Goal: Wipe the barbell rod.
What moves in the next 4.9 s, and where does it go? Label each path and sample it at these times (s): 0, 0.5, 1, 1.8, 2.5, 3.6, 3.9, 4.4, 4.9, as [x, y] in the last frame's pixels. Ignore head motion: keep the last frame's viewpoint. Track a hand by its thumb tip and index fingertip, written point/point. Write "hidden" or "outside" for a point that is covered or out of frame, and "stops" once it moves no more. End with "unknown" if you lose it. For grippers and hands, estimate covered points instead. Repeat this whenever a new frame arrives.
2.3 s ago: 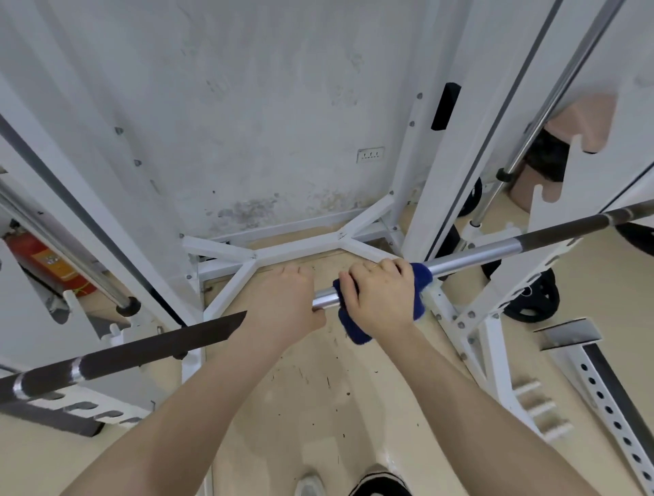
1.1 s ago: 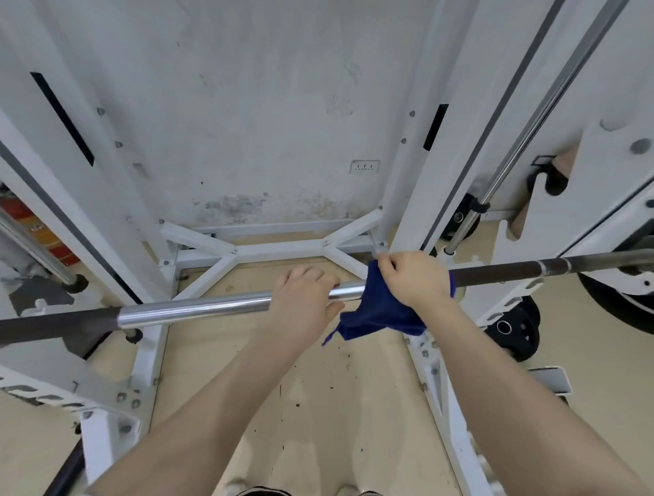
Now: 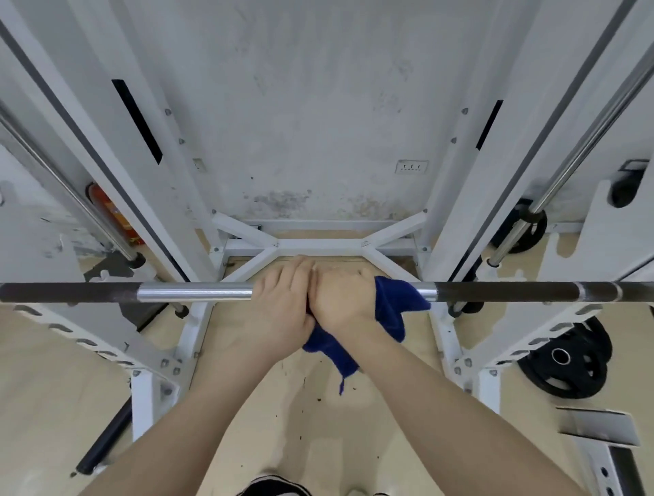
blue cleaning cloth: [376, 312] [274, 299] [286, 304] [411, 304] [500, 304] [461, 313] [456, 304] [477, 307] [569, 302]
left hand: [304, 307]/[311, 263] [155, 287]/[156, 274] [195, 281]/[201, 271] [379, 283]/[396, 253] [406, 297]/[396, 287] [409, 287]/[405, 275] [405, 288]/[404, 279] [433, 286]/[435, 265] [502, 292]/[519, 266]
right hand: [319, 279]/[320, 289] [211, 281]/[214, 284] [227, 302]/[233, 288] [420, 268]/[432, 289] [438, 272]/[444, 294] [495, 263]/[491, 287] [453, 271]/[458, 287] [511, 263]/[513, 288] [626, 257]/[628, 272]

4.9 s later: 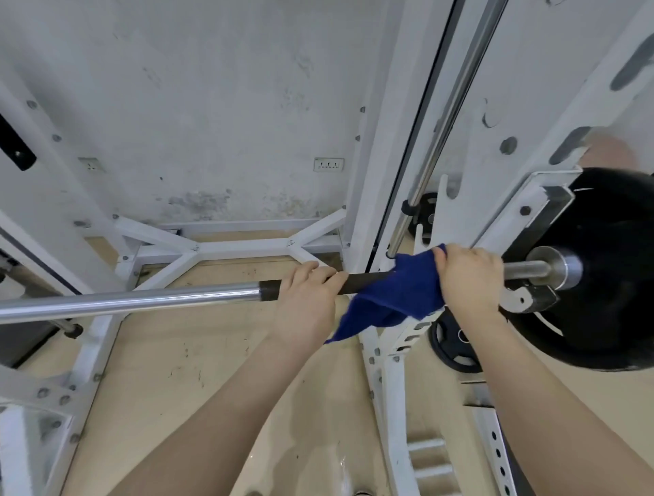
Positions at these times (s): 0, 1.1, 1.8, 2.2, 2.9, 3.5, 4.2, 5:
blue cleaning cloth: [404, 289] [477, 304] [389, 307] [323, 304] [267, 303] [262, 302] [340, 319] [420, 313]
left hand: [326, 286]/[345, 259] [363, 305]/[386, 279] [330, 284]/[341, 244] [251, 293]/[258, 259] [242, 294]/[257, 277] [241, 292]/[259, 277] [241, 291]/[257, 273] [401, 279]/[406, 261]
right hand: [441, 245]/[449, 258] [466, 271]/[459, 252] [419, 255]/[421, 259] [338, 255]/[336, 256] [258, 271]/[271, 283] [277, 303]/[261, 296] [367, 296]/[355, 292] [446, 293]/[426, 286]

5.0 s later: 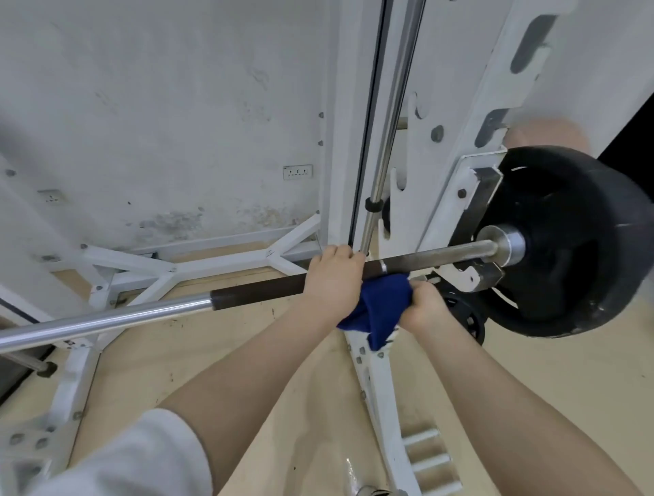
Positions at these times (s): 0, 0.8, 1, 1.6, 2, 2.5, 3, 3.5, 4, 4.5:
blue cleaning cloth: [381, 305] [391, 298] [394, 248] [440, 272] [434, 276] [451, 270] [499, 254] [623, 235] [631, 175] [647, 222]
left hand: [353, 272]/[358, 255] [349, 278]/[347, 244] [344, 274]/[358, 261] [404, 261]/[402, 249] [402, 261]/[401, 229] [403, 259]/[400, 255] [471, 240]/[477, 224] outside/[650, 179] outside/[646, 168] outside/[630, 166]
right hand: [403, 282]/[384, 277] [411, 258]/[399, 242] [393, 276]/[379, 251] [459, 243]/[452, 233] [457, 242]/[452, 230] [497, 241]/[486, 231] [541, 218]/[521, 206] outside [628, 176]/[606, 177] [591, 196]/[584, 205]

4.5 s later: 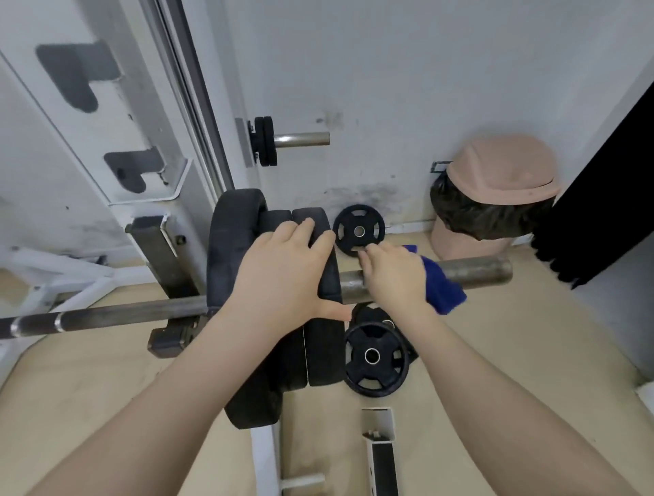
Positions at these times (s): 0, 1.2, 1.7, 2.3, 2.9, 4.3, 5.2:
blue cleaning cloth: [429, 284] [489, 277] [489, 256] [450, 280] [390, 285] [406, 310] [367, 332]
left hand: [359, 310]/[335, 223] [419, 276]/[418, 256] [422, 281]/[415, 257] [387, 276]/[394, 246] [338, 297]/[317, 253] [387, 288]/[406, 247] [344, 346]/[330, 245]
right hand: [364, 247]/[370, 256] [475, 240]/[480, 255] [439, 258]/[439, 270] [444, 257]/[437, 254] [352, 307]/[346, 278] [432, 287]/[417, 284] [382, 302]/[363, 300]

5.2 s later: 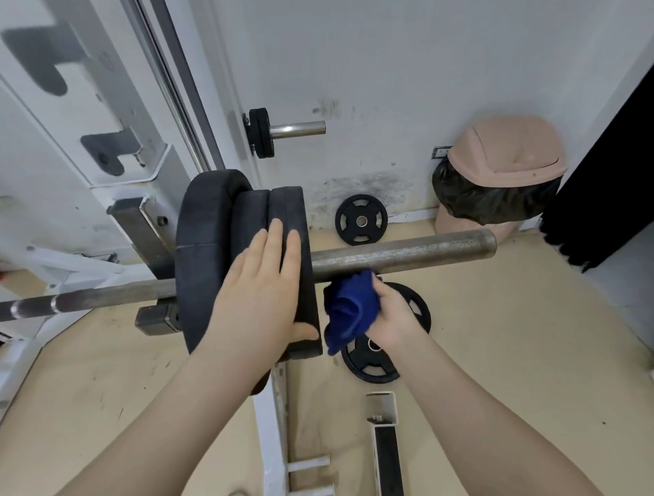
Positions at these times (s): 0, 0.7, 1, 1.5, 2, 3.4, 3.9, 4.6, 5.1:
blue cleaning cloth: [350, 309] [346, 249] [403, 279] [332, 259] outside outside outside outside outside
left hand: [318, 317]/[299, 217] [330, 305]/[297, 219] [331, 302]/[291, 234] [316, 257]/[303, 207] outside outside outside outside outside
right hand: [365, 278]/[347, 278] [326, 279]/[318, 243] [404, 263]/[395, 232] [339, 238]/[325, 215] outside outside outside outside outside

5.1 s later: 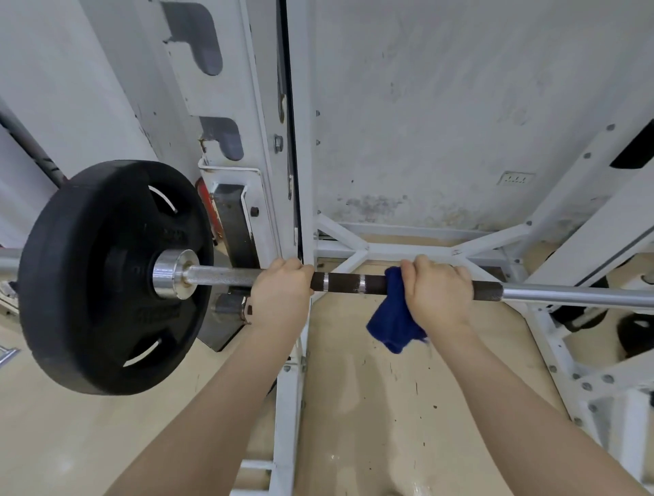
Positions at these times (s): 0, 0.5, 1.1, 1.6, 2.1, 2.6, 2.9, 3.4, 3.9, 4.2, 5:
blue cleaning cloth: [399, 312] [404, 304] [439, 297] [440, 319] [470, 292] [485, 300] [503, 309] [459, 314] [455, 295] [412, 307] [349, 290]
left hand: [301, 307]/[302, 293] [355, 304]/[360, 287] [356, 298]/[363, 284] [352, 305]/[360, 279] [456, 266]/[451, 242] [483, 250]/[475, 267] [482, 265]/[451, 284] [402, 253]/[402, 228] [343, 269]/[333, 292] [328, 267]/[329, 266] [263, 280]/[272, 266]
right hand: [406, 261]/[418, 283] [446, 266]/[449, 290] [390, 262]/[395, 284] [445, 267]/[447, 286] [499, 240]/[478, 251] [508, 249]/[509, 278] [540, 294]/[541, 291] [433, 279]/[443, 288] [437, 254]/[442, 275] [379, 268]/[394, 289] [289, 264]/[297, 282]

